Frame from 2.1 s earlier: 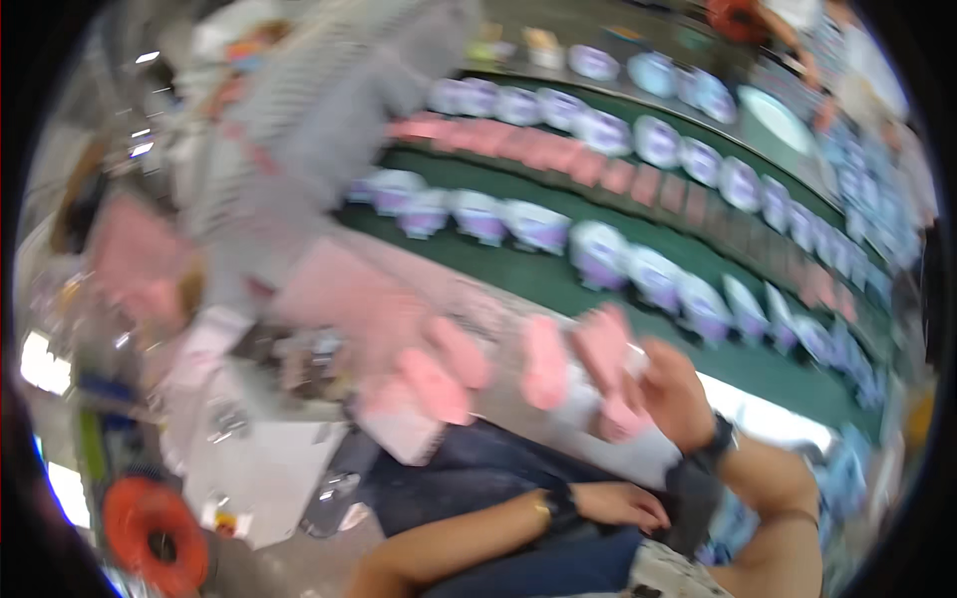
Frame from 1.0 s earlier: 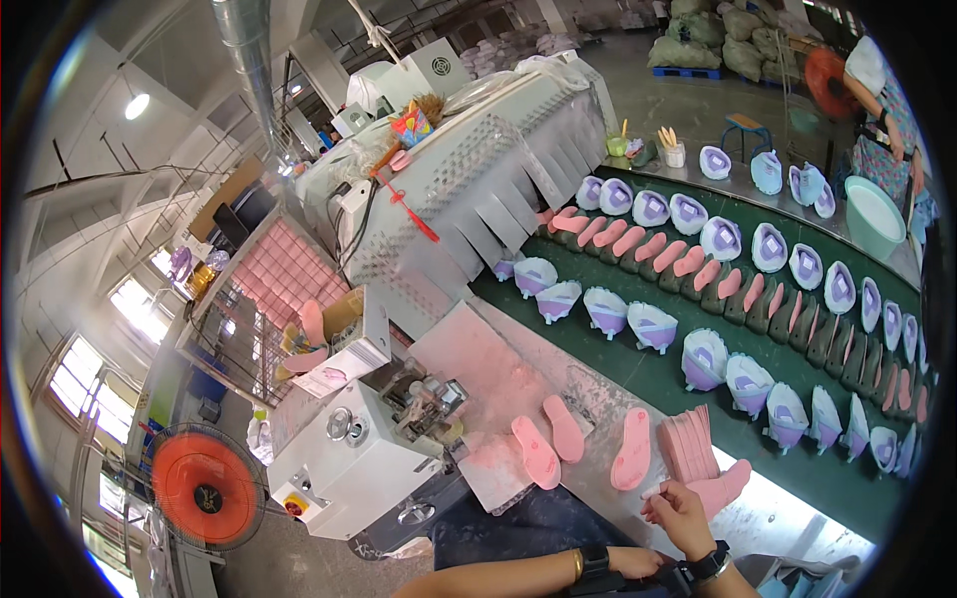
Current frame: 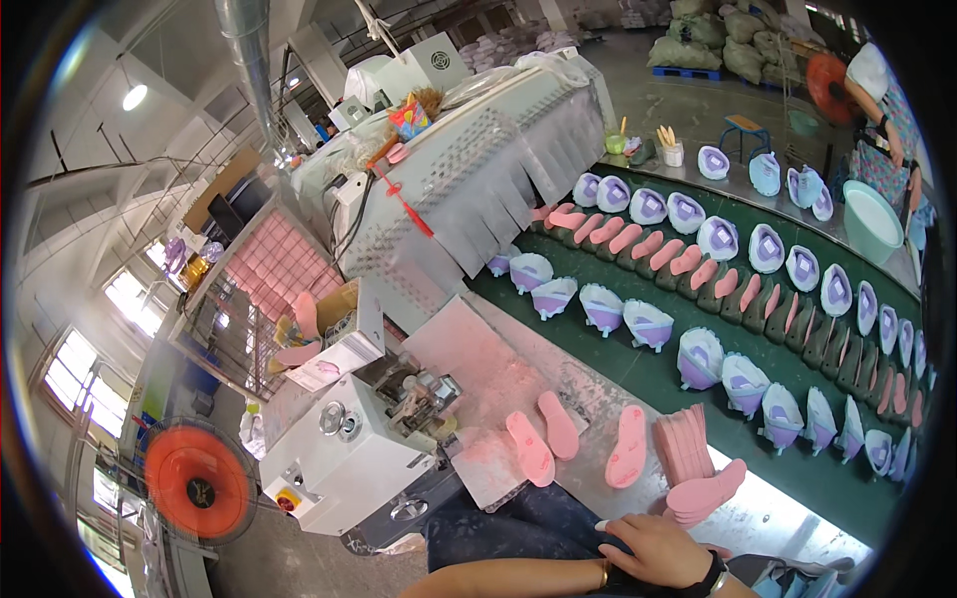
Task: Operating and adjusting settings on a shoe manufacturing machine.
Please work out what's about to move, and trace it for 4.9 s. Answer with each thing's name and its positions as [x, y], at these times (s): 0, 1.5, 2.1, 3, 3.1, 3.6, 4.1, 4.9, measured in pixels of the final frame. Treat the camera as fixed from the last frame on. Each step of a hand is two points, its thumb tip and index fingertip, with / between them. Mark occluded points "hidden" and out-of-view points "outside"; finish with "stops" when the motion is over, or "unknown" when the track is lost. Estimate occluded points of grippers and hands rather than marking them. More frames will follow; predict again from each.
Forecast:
left hand: [652, 548]/[669, 554] [608, 527]/[618, 527] [608, 522]/[617, 521] [598, 514]/[608, 519] [595, 513]/[607, 518] [598, 511]/[611, 520] [598, 512]/[611, 521] [587, 512]/[594, 522]
right hand: [604, 554]/[606, 532] [618, 538]/[623, 528] [620, 529]/[622, 518] [612, 535]/[615, 515] [612, 535]/[614, 513] [612, 538]/[613, 516] [609, 543]/[611, 520] [598, 544]/[603, 526]

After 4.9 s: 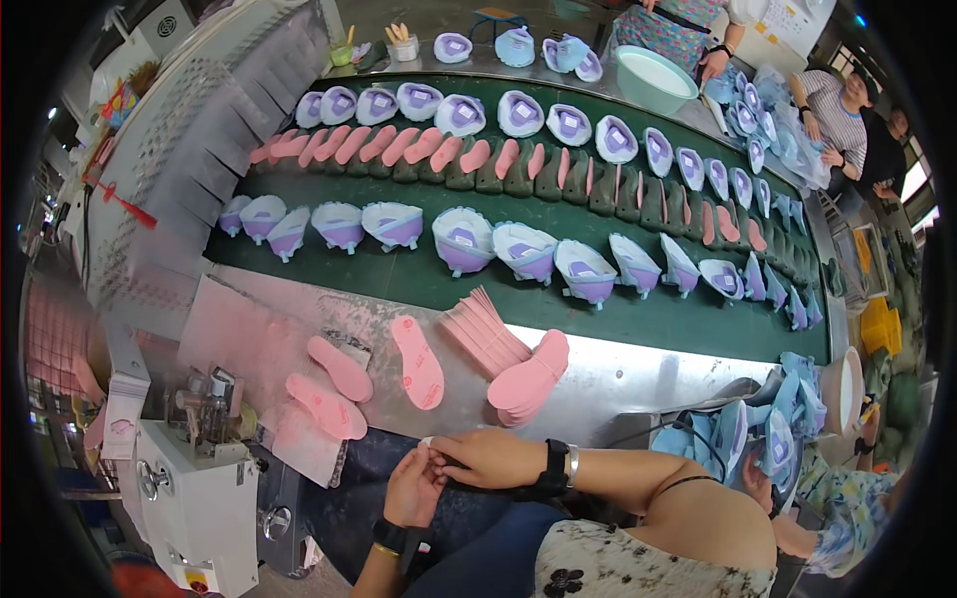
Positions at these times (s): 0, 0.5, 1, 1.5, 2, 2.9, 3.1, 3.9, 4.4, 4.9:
left hand: [417, 446]/[432, 452] [419, 445]/[434, 448] [427, 438]/[438, 442] [423, 432]/[432, 442] [310, 493]/[318, 516] [307, 548]/[323, 569] [249, 548]/[266, 567] [169, 516]/[146, 507] [168, 514]/[148, 504] [168, 512]/[152, 501]
right hand: [450, 475]/[442, 454] [450, 472]/[432, 447] [459, 467]/[441, 437] [463, 460]/[447, 435] [393, 456]/[380, 444] [289, 565]/[265, 546] [285, 485]/[269, 470] [245, 324]/[236, 340] [247, 325]/[232, 353] [256, 324]/[236, 349]

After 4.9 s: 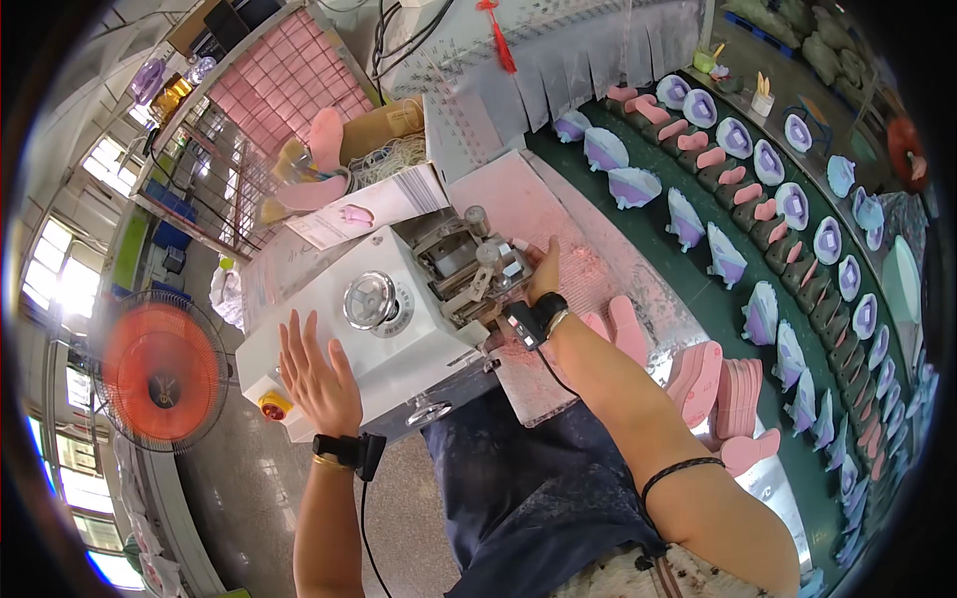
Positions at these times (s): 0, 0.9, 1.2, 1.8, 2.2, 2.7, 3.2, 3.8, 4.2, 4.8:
right hand: [554, 238]/[512, 241] [566, 299]/[550, 294] [551, 391]/[548, 399] [542, 229]/[506, 238] [550, 226]/[515, 238] [546, 231]/[526, 229] [544, 234]/[529, 230] [556, 237]/[531, 231] [552, 238]/[531, 231] [557, 232]/[535, 226]

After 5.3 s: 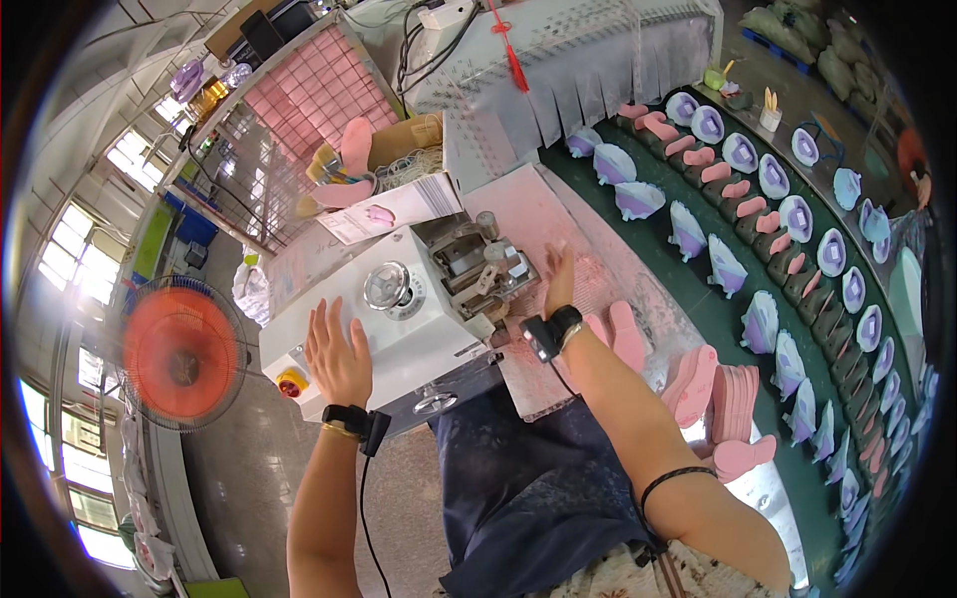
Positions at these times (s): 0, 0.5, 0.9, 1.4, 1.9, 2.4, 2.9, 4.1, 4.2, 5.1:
left hand: [354, 325]/[336, 301] [347, 329]/[334, 306] [340, 331]/[329, 307] [328, 339]/[315, 319] [322, 339]/[308, 320] [319, 338]/[306, 322] [308, 340]/[290, 328] [337, 340]/[329, 318] [338, 338]/[330, 315] [350, 335]/[340, 316]
right hand: [564, 246]/[548, 245] [596, 421]/[573, 436] [622, 440]/[598, 448] [632, 435]/[612, 440] [620, 440]/[606, 443] [621, 439]/[608, 444] [633, 441]/[616, 445] [618, 443]/[609, 442] [617, 443]/[609, 443] [640, 433]/[627, 435]

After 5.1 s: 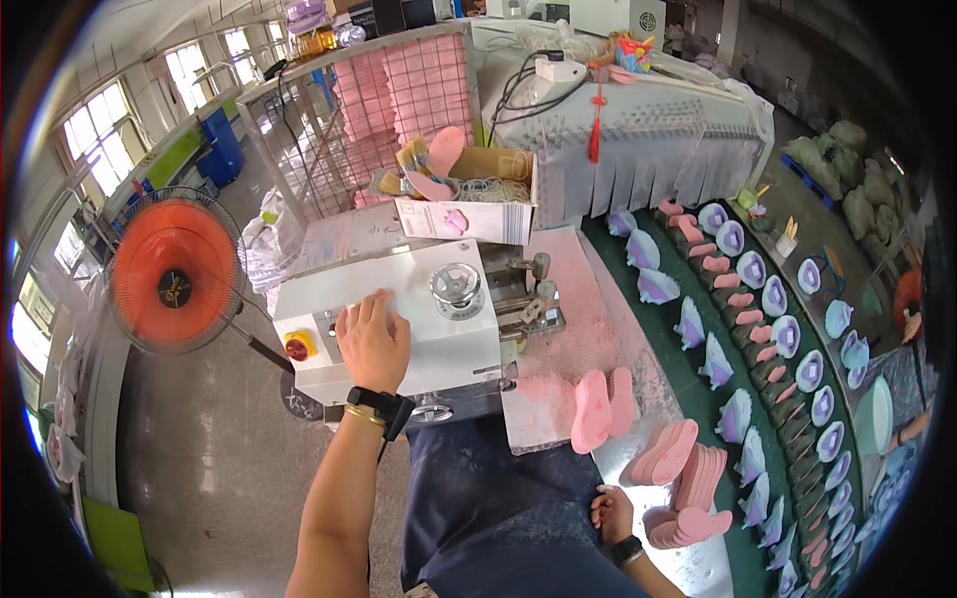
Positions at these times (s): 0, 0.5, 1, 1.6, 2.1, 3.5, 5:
left hand: [393, 317]/[389, 295] [405, 298]/[402, 280] [397, 279]/[393, 256] [404, 279]/[395, 257] [370, 235]/[370, 231] [362, 208]/[362, 200] [443, 480]/[435, 443]
right hand: [612, 490]/[600, 490] [609, 498]/[597, 498] [605, 499]/[593, 498] [603, 493]/[591, 493] [511, 344]/[511, 323] [480, 297]/[490, 281] [576, 492]/[572, 489]

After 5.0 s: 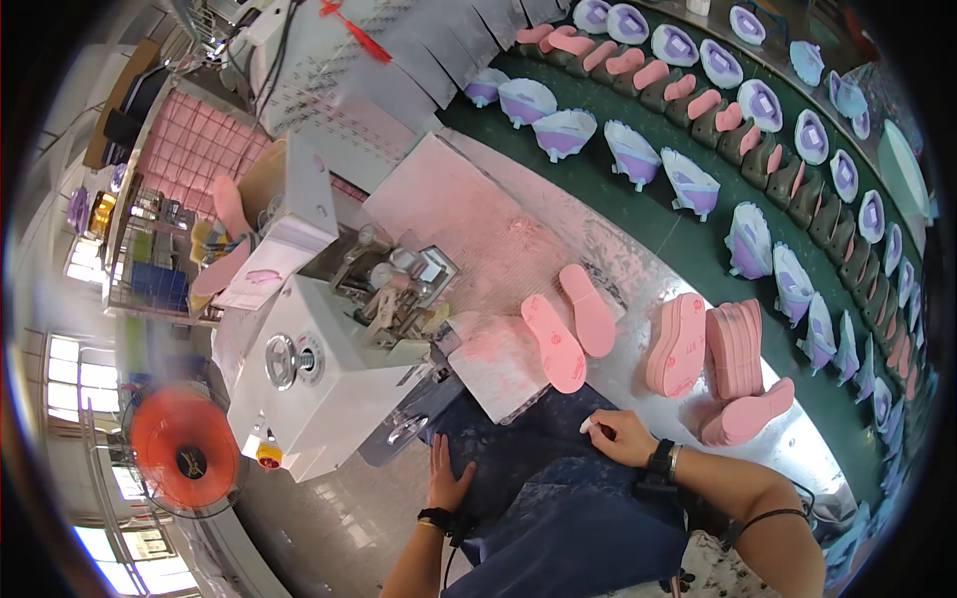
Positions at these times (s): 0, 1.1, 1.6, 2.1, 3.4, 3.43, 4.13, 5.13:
right hand: [593, 431]/[588, 429] [596, 439]/[592, 436] [598, 438]/[594, 436] [598, 436]/[594, 433] [596, 416]/[588, 417] [596, 415]/[587, 416] [562, 440]/[566, 436] [565, 434]/[566, 434]

